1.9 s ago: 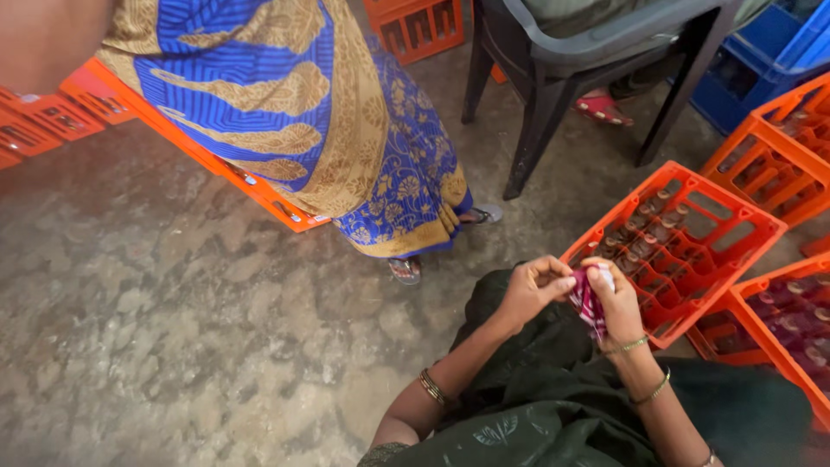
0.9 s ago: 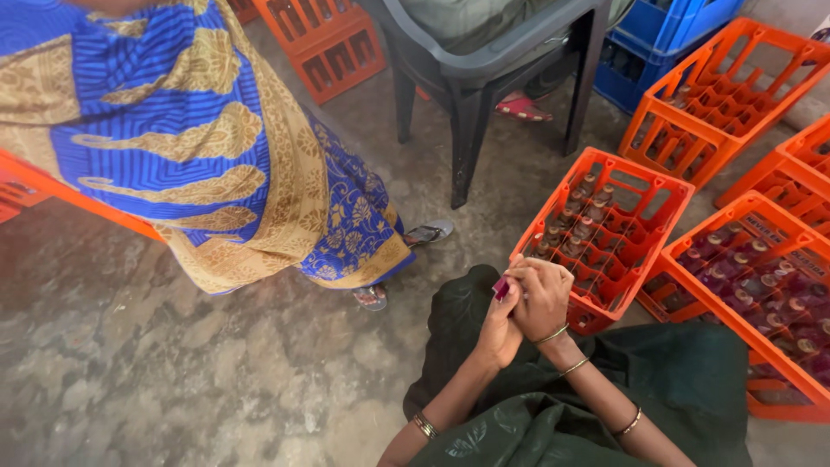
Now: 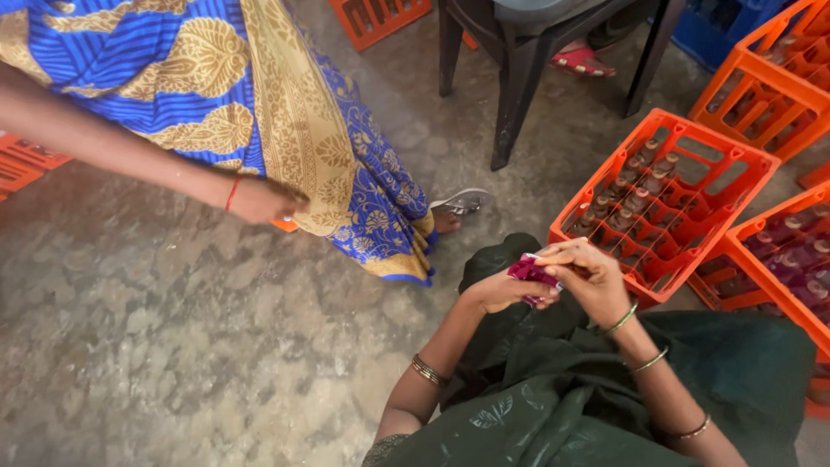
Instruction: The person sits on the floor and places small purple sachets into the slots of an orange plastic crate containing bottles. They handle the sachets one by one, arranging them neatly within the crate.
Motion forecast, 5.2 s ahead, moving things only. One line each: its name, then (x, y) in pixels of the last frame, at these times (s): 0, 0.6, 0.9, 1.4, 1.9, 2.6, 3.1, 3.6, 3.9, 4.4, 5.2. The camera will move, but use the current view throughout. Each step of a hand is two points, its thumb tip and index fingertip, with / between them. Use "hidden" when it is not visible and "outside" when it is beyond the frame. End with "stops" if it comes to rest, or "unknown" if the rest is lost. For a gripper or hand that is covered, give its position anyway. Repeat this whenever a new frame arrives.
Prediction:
bunch of purple sachets: (533, 275) (532, 312) (504, 333) (506, 285) (581, 227) (569, 182) (618, 232) (631, 259) (621, 244) (621, 253) (617, 195)
purple sachet: hidden hidden hidden (595, 305) (607, 248) (676, 259) (667, 246) (669, 265) (656, 248) (667, 250) (639, 233)
left hand: (553, 291)/(553, 291) (531, 307)/(545, 298) (508, 337)/(508, 325) (528, 297)/(510, 291) (594, 217)/(608, 211) (583, 179)/(579, 172) (641, 237)/(640, 239) (659, 258)/(656, 257) (644, 237)/(644, 239) (662, 243)/(660, 239) (634, 173)/(643, 177)
right hand: (548, 267)/(542, 257) (569, 295)/(561, 284) (539, 321)/(544, 318) (614, 283)/(630, 282) (615, 224)/(633, 224) (678, 245)/(697, 226) (675, 231)/(694, 231) (677, 249)/(707, 254) (671, 260)/(683, 259) (677, 245)/(678, 237) outside

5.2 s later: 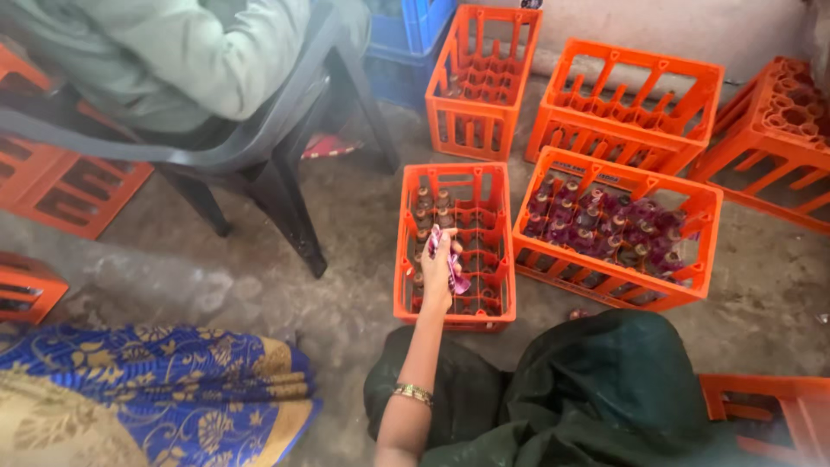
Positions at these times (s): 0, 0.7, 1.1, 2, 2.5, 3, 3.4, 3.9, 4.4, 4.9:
bunch of purple sachets: (446, 259) (400, 273) (410, 272) (421, 273) (422, 262) (415, 264) (419, 271) (428, 263) stops
purple sachet: (484, 276) (461, 274) (462, 275) (463, 280) hidden hidden hidden hidden hidden hidden
left hand: (445, 234)/(454, 231) (378, 250)/(387, 244) (391, 251)/(402, 245) (401, 246)/(421, 244) (406, 237)/(424, 235) (400, 237)/(418, 237) (405, 245)/(421, 244) (411, 236)/(429, 235) stops
right hand: (722, 235)/(737, 231) (453, 262)/(459, 253) (451, 277)/(441, 255) (453, 285)/(460, 277) (445, 279)/(454, 261) (446, 283)/(450, 260) (439, 286)/(451, 260) (451, 279)/(465, 261) (462, 279)/(471, 272) (456, 277)/(465, 273)

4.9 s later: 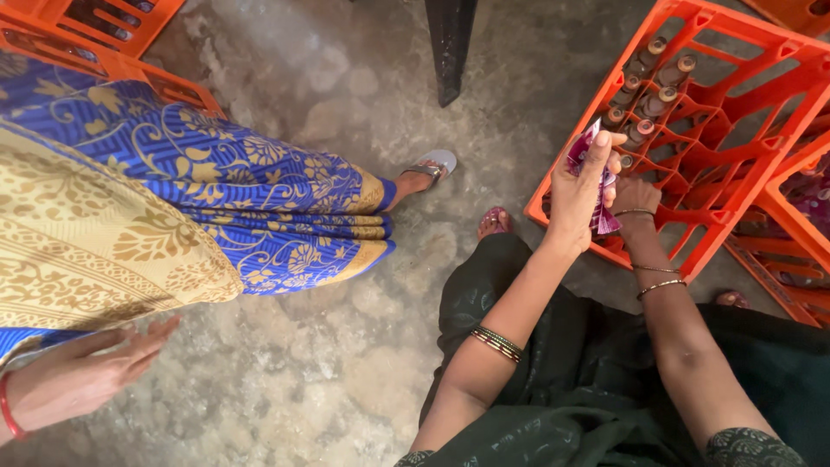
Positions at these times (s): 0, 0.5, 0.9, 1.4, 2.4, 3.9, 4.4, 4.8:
bunch of purple sachets: (595, 178) (594, 181) (594, 187) (590, 196) (593, 182) (585, 167) (565, 166) (563, 164)
purple sachet: hidden hidden hidden hidden hidden (646, 163) (609, 159) hidden
left hand: (604, 135)/(623, 142) (601, 139)/(621, 146) (602, 145)/(622, 151) (598, 156)/(619, 162) (620, 159)/(624, 144) (622, 148)/(615, 138) (580, 132)/(582, 130) (581, 132)/(583, 133)
right hand: (599, 184)/(613, 184) (595, 197)/(608, 188) (598, 184)/(608, 156) (596, 189)/(634, 177) (608, 208)/(623, 156) (657, 193)/(665, 185) (589, 166)/(599, 151) (588, 158)/(585, 152)

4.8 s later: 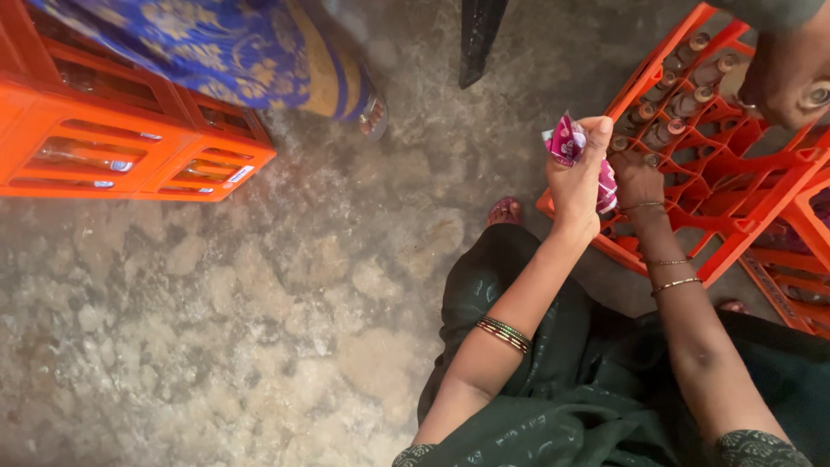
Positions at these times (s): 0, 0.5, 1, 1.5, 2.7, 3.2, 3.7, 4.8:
bunch of purple sachets: (581, 156) (584, 155) (586, 154) (587, 153) (586, 156) (582, 152) (625, 137) (569, 366)
left hand: (605, 123)/(606, 125) (608, 122)/(610, 123) (611, 121)/(611, 123) (615, 123)/(614, 125) (615, 126)/(612, 124) (611, 126)/(606, 127) (671, 95)/(659, 107) (593, 385)/(611, 343)
right hand: (604, 153)/(601, 147) (606, 145)/(614, 144) (622, 142)/(616, 132) (609, 140)/(623, 144) (593, 149)/(616, 147) (583, 149)/(593, 139) (621, 139)/(632, 113) (607, 334)/(609, 331)

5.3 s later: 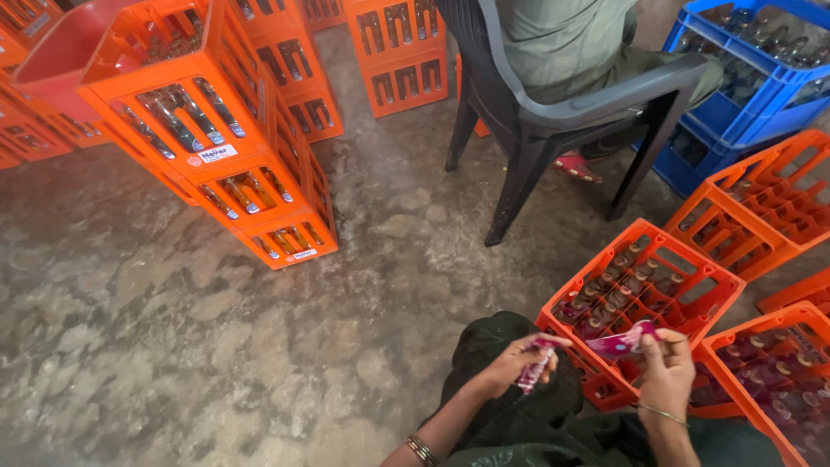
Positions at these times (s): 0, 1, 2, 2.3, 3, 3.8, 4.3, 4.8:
bunch of purple sachets: (534, 367) (545, 356) (532, 329) (527, 327) (553, 355) (550, 330) (545, 316) (556, 319)
left hand: (549, 351)/(565, 341) (556, 352)/(578, 352) (543, 328)/(543, 332) (552, 333)/(550, 348) (577, 360)/(574, 360) (581, 339)/(575, 337) (568, 326)/(559, 326) (574, 333)/(576, 329)
right hand: (648, 336)/(652, 333) (543, 365)/(543, 348) (532, 370)/(542, 311) (601, 325)/(567, 316) (567, 346)/(553, 330) (602, 325)/(604, 298) (621, 320)/(618, 321) (606, 334)/(601, 330)

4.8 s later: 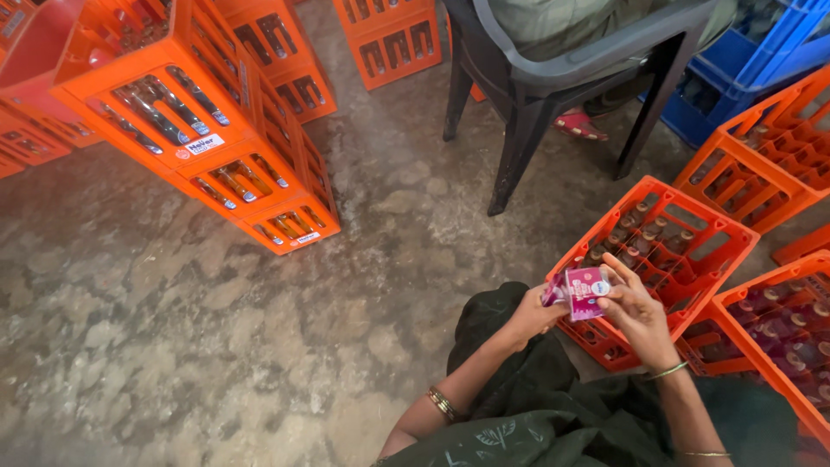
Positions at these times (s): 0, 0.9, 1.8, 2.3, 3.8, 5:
bunch of purple sachets: (554, 291) (585, 216) (583, 195) (574, 190) (559, 190) (567, 191)
purple sachet: (586, 293) (650, 255) (614, 248) (619, 252) (633, 259) (630, 256)
left hand: (572, 304)/(574, 299) (587, 199)/(600, 212) (591, 184)/(602, 197) (582, 180)/(594, 193) (566, 178)/(576, 191) (574, 179)/(586, 191)
right hand: (603, 303)/(599, 300) (645, 248)/(648, 246) (606, 255)/(616, 232) (615, 257)/(625, 235) (636, 254)/(640, 255) (639, 244)/(642, 246)

